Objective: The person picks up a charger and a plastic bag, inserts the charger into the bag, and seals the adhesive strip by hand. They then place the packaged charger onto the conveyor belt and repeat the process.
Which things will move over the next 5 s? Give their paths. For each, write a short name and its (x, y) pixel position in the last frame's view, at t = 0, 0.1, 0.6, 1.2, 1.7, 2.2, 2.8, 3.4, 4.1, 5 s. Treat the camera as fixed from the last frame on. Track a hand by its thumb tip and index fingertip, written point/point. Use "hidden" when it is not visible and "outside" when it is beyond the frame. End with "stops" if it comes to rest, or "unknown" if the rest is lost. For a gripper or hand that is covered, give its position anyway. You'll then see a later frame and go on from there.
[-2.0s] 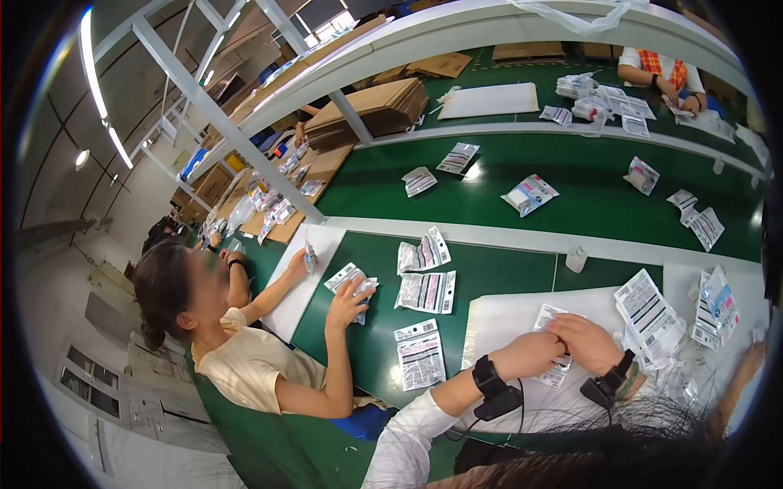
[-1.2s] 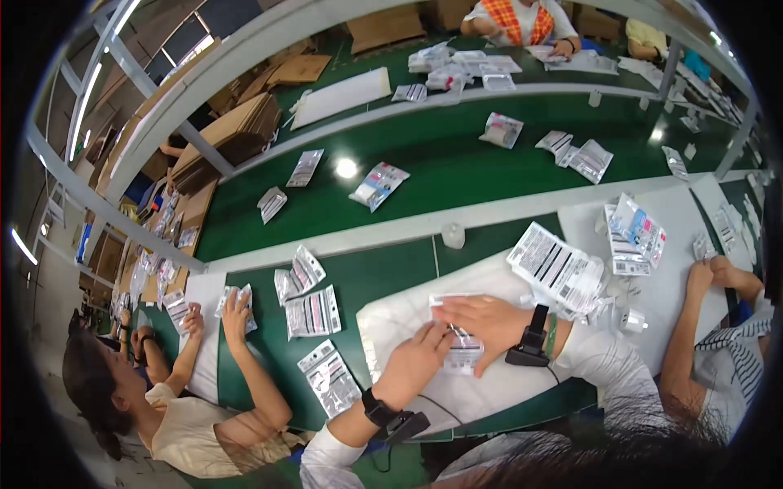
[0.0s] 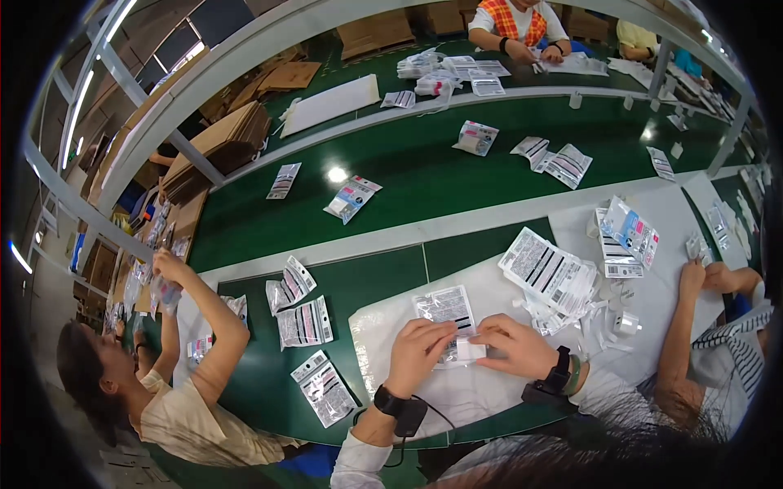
printed plastic bag: (445, 323) (445, 323) (442, 321) (443, 323) (446, 330) (445, 327) (447, 329) (449, 332) (448, 327) (320, 303)
left hand: (449, 338)/(453, 327) (451, 339)/(454, 328) (447, 335)/(452, 321) (432, 322)/(433, 310) (426, 374)/(434, 343) (429, 390)/(438, 356) (428, 383)/(434, 355) (429, 380)/(432, 346) (419, 355)/(415, 339) (321, 311)/(308, 287)
right hand: (479, 365)/(472, 342) (474, 363)/(468, 340) (464, 328)/(464, 311) (459, 337)/(449, 325) (478, 359)/(459, 336) (456, 360)/(450, 346) (499, 345)/(503, 339) (488, 335)/(464, 325) (482, 334)/(472, 327) (539, 284)/(535, 265)

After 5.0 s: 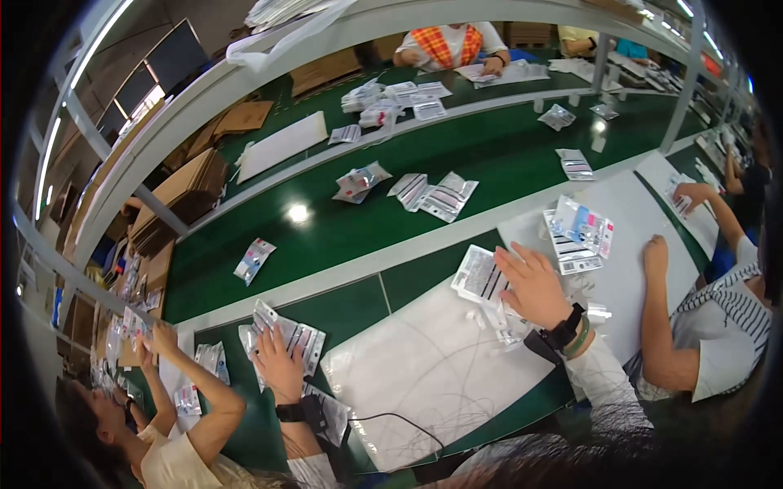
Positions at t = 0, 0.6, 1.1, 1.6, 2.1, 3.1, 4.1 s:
printed plastic bag: (485, 276) (484, 283) (501, 270) (414, 344) (415, 336) (432, 342) (427, 345)
left hand: (297, 348)/(281, 326) (366, 357)/(371, 347) (375, 356)/(382, 347) (431, 357)/(421, 335) (423, 354)/(415, 341) (424, 358)/(419, 348) (408, 354)/(412, 341)
right hand: (502, 295)/(495, 277) (491, 289)/(497, 267) (510, 253)/(517, 247) (440, 335)/(435, 303) (466, 308)/(441, 299) (426, 330)/(403, 322) (440, 380)/(411, 322)

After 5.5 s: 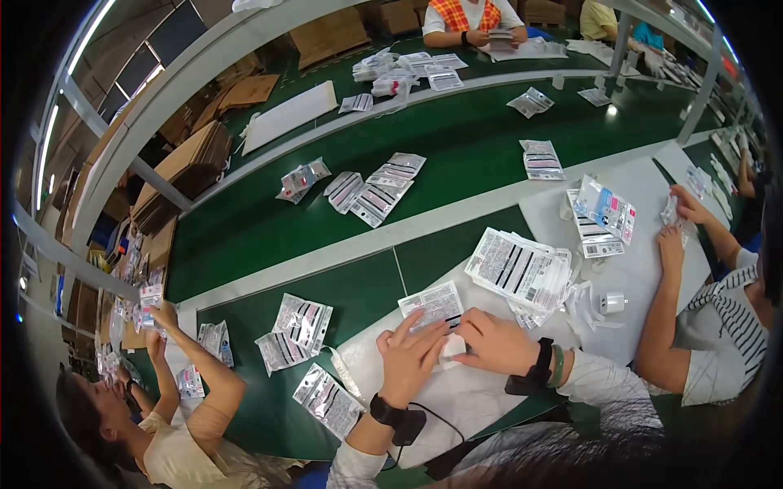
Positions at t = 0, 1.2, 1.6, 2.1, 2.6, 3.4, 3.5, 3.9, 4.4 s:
thin white adhesive backing strip: hidden hidden hidden hidden hidden (449, 360) (471, 351) hidden hidden
left hand: (441, 341)/(445, 327) (436, 360)/(433, 333) (423, 371)/(433, 342) (425, 376)/(432, 344) (431, 393)/(442, 356) (431, 381)/(438, 352) (428, 384)/(435, 354) (431, 380)/(434, 341) (430, 357)/(427, 340)
right hand: (458, 359)/(456, 335) (476, 346)/(454, 328) (483, 350)/(463, 328) (482, 347)/(463, 330) (475, 334)/(462, 321) (460, 366)/(463, 355) (507, 341)/(511, 334) (478, 326)/(453, 327) (478, 334)/(459, 316)

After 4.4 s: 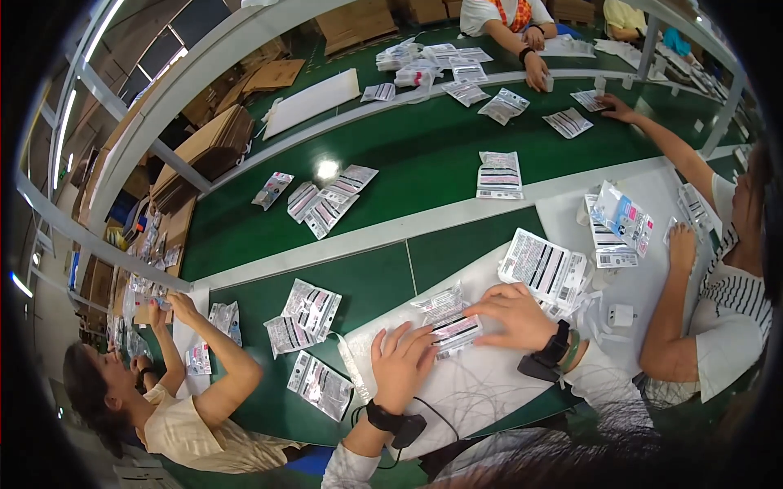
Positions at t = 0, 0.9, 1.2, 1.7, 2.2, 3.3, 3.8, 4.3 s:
printed plastic bag: (449, 322) (455, 320) (323, 319) (321, 330) (319, 341) stops
printed plastic bag: (542, 269) (542, 269) (542, 269) (527, 275) (464, 314) (466, 322) (475, 318) (483, 314)
white charger: (621, 315) (621, 315) (621, 315) (621, 315) (621, 315) (621, 315) (618, 311) (528, 311)
left hand: (434, 352)/(432, 335) (448, 313)/(440, 279) (324, 319)/(299, 293) (330, 329)/(313, 305) (464, 332)/(460, 309) (446, 345)/(454, 331) (455, 329)/(458, 322) (473, 328)/(480, 312)
right hand: (483, 334)/(466, 314) (504, 305)/(491, 296) (561, 270)/(556, 254) (522, 292)/(527, 282) (481, 307)/(471, 295) (476, 366)/(434, 305) (616, 321)/(622, 290) (529, 334)/(520, 300)

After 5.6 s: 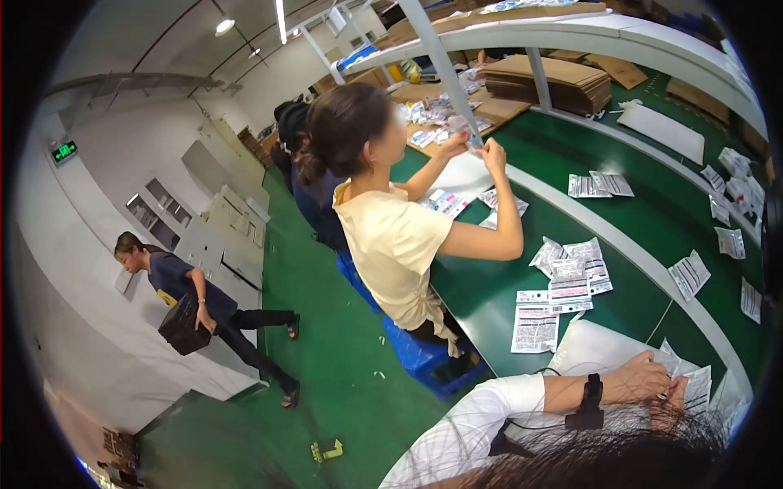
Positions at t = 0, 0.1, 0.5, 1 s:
printed plastic bag: (679, 378) (679, 378) (646, 374) (638, 381)
left hand: (648, 398)/(659, 390) (650, 396)/(660, 387) (651, 383)/(660, 372) (629, 382)/(644, 372)
right hand: (653, 400)/(668, 389) (658, 400)/(672, 390) (641, 398)/(653, 384) (634, 407)/(644, 392)

